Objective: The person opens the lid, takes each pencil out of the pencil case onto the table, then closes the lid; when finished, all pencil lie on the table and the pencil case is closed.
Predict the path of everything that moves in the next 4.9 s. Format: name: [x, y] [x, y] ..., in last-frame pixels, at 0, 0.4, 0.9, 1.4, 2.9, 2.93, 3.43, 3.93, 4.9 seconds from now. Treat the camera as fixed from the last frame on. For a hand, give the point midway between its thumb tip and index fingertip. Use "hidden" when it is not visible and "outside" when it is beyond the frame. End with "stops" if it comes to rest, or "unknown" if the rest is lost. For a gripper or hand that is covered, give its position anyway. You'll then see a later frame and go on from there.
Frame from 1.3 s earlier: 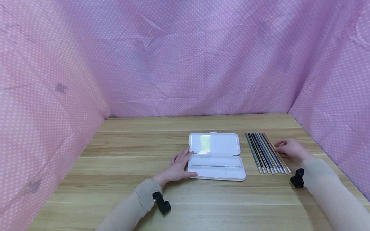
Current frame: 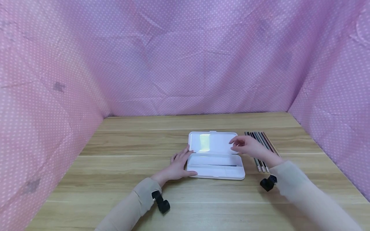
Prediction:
black pencil: [215, 165] [215, 165] hidden hidden [216, 155] [217, 154] [222, 150] [231, 154] [273, 148]
right hand: [230, 148] [214, 157] [206, 164] [205, 168] [206, 153] [207, 152] [215, 143] [225, 146] [267, 138]

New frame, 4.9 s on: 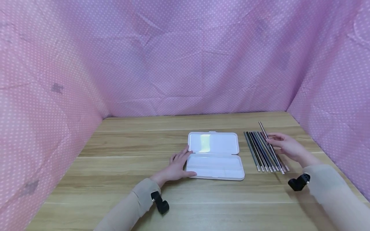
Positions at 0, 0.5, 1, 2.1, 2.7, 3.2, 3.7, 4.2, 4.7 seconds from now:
black pencil: [272, 148] [290, 141] [284, 147] [279, 151] stops
right hand: [266, 138] [283, 134] [280, 142] [276, 145] [275, 145] [276, 142] [258, 134] [226, 134] [218, 137]

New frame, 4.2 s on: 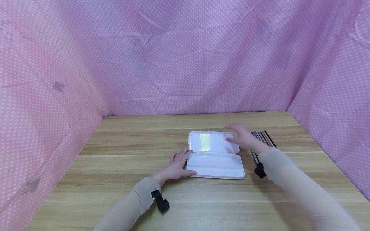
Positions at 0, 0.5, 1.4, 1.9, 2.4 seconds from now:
right hand: [226, 133] [218, 137] [220, 135] [221, 156] unknown

